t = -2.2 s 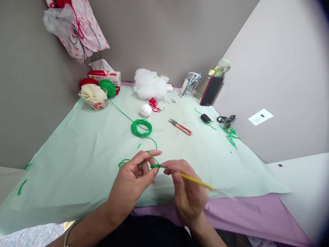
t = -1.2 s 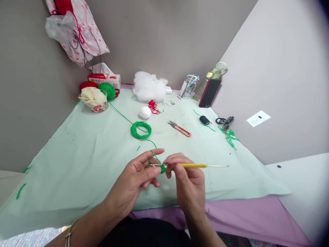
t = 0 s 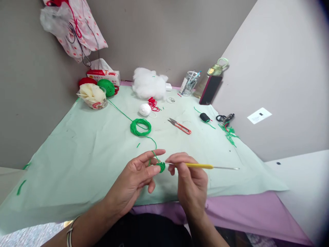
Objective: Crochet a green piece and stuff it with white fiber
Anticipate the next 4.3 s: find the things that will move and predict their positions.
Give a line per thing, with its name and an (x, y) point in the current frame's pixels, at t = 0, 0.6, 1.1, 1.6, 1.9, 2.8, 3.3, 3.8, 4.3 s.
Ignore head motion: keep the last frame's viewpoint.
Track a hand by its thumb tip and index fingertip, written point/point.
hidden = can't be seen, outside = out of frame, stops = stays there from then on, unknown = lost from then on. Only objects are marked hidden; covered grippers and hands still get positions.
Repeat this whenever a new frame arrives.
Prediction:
yellow-handled crochet hook: (197, 166) (188, 163) (192, 159) (201, 168) (185, 188) (196, 164) (198, 166) (201, 171) (192, 159)
right hand: (179, 162)/(170, 163) (175, 160)/(168, 161) (180, 159)/(170, 163) (180, 164)/(171, 164) (167, 170)/(160, 164) (179, 163)/(169, 163) (179, 163)/(171, 164) (177, 166)/(169, 163) (181, 158)/(172, 161)

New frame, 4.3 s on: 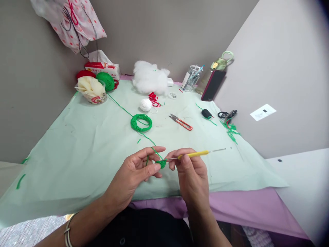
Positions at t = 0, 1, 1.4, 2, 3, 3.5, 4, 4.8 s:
yellow-handled crochet hook: (195, 154) (204, 167) (177, 189) (195, 154) (182, 191) (196, 156) (178, 196) (195, 161)
right hand: (184, 154)/(174, 156) (182, 163)/(173, 162) (169, 167)/(162, 161) (184, 154)/(174, 157) (171, 167)/(166, 161) (184, 156)/(174, 157) (168, 172)/(162, 165) (180, 158)/(171, 158)

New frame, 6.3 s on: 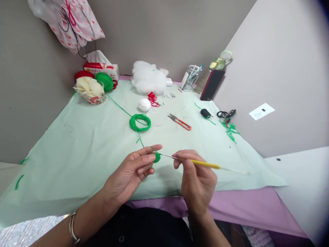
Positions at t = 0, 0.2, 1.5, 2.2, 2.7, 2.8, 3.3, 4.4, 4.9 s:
yellow-handled crochet hook: (203, 164) (193, 161) (195, 176) (197, 167) (197, 171) (197, 172) (198, 160) (184, 191) (171, 190)
small green crochet piece: (156, 158) (161, 163) (157, 162) (157, 163) (158, 161) (158, 161) (157, 160) (161, 167) (159, 164)
left hand: (160, 156)/(163, 147) (164, 160)/(164, 148) (160, 156)/(164, 149) (161, 162)/(161, 151) (161, 160)/(160, 145) (161, 160)/(160, 145) (158, 156)/(160, 146) (161, 160)/(163, 147) (162, 159)/(163, 149)
right hand: (179, 159)/(172, 157) (176, 157)/(168, 156) (175, 165)/(167, 161) (177, 163)/(168, 160) (176, 165)/(167, 160) (175, 166)/(166, 161) (183, 159)/(174, 158) (172, 170)/(163, 164) (164, 170)/(158, 163)

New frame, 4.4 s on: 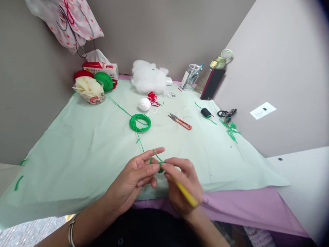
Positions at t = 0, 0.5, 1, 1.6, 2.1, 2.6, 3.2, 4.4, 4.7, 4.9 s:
yellow-handled crochet hook: (185, 192) (172, 190) (193, 157) (172, 197) (180, 184) (194, 159) (175, 196) (189, 170) (202, 159) (190, 160)
small green crochet piece: (161, 167) (159, 164) (162, 163) (160, 163) (160, 165) (163, 163) (159, 162) (161, 161) (156, 158) (161, 164)
right hand: (172, 170)/(163, 165) (165, 170)/(158, 163) (178, 156)/(170, 157) (166, 174)/(158, 166) (167, 167)/(160, 161) (177, 156)/(170, 156) (166, 173)/(157, 165) (168, 164)/(160, 159) (183, 157)/(175, 156) (176, 157)/(168, 156)

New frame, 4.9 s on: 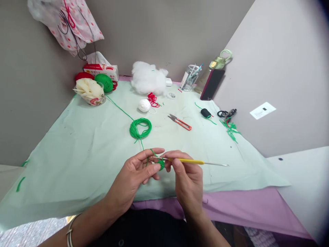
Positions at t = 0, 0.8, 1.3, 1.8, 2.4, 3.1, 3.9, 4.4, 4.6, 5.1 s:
yellow-handled crochet hook: (190, 161) (197, 174) (174, 205) (193, 169) (190, 165) (189, 169) (173, 168) (156, 187) (147, 197) (118, 232)
small green crochet piece: (160, 165) (155, 164) (159, 166) (157, 164) (158, 166) (157, 159) (143, 178) (130, 195) (123, 203) (100, 233)
loose coil of green yarn: (140, 128) (140, 128) (140, 128) (140, 128) (140, 128) (140, 128) (140, 128) (149, 89) (183, 46) (160, 78)
left hand: (163, 162)/(164, 150) (158, 164)/(161, 153) (164, 164)/(163, 148) (163, 163)/(162, 146) (165, 167)/(163, 147) (161, 156)/(158, 139) (147, 166)/(147, 169) unknown
right hand: (176, 158)/(167, 157) (177, 169)/(166, 167) (163, 178)/(155, 170) (174, 164)/(165, 163) (175, 163)/(169, 162) (169, 162)/(163, 157) (160, 154)/(151, 150) (155, 84)/(148, 82) (198, 26)/(192, 19) (173, 29)/(175, 32)

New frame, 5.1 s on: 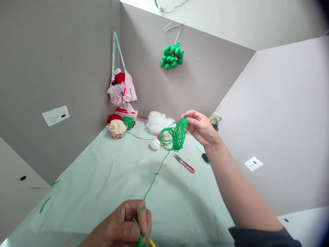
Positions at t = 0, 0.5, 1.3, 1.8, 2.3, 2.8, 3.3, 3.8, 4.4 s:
yellow-handled crochet hook: (152, 243) (159, 231) (188, 203) (190, 204) (188, 193) (198, 210) (190, 233) (181, 242) (188, 222)
small green crochet piece: (141, 242) (132, 222) (164, 200) (163, 201) (162, 200) (159, 200) (158, 197) (164, 200) (165, 202)
loose coil of green yarn: (175, 135) (144, 135) (144, 143) stops
left hand: (139, 229)/(142, 231) (132, 205)/(134, 210) (168, 200)/(169, 181) (167, 197)/(165, 180) (164, 197)/(164, 181) (162, 198)/(163, 181) (161, 197)/(164, 183) (167, 196)/(167, 183) (167, 193)/(169, 184)
right hand: (185, 119)/(185, 117) (162, 113)/(163, 118) (174, 198)/(172, 194) (175, 200)/(169, 196) (180, 190)/(173, 193) (180, 204)/(171, 203) (170, 213)/(162, 206) (168, 212)/(161, 204) (173, 204)/(168, 197)

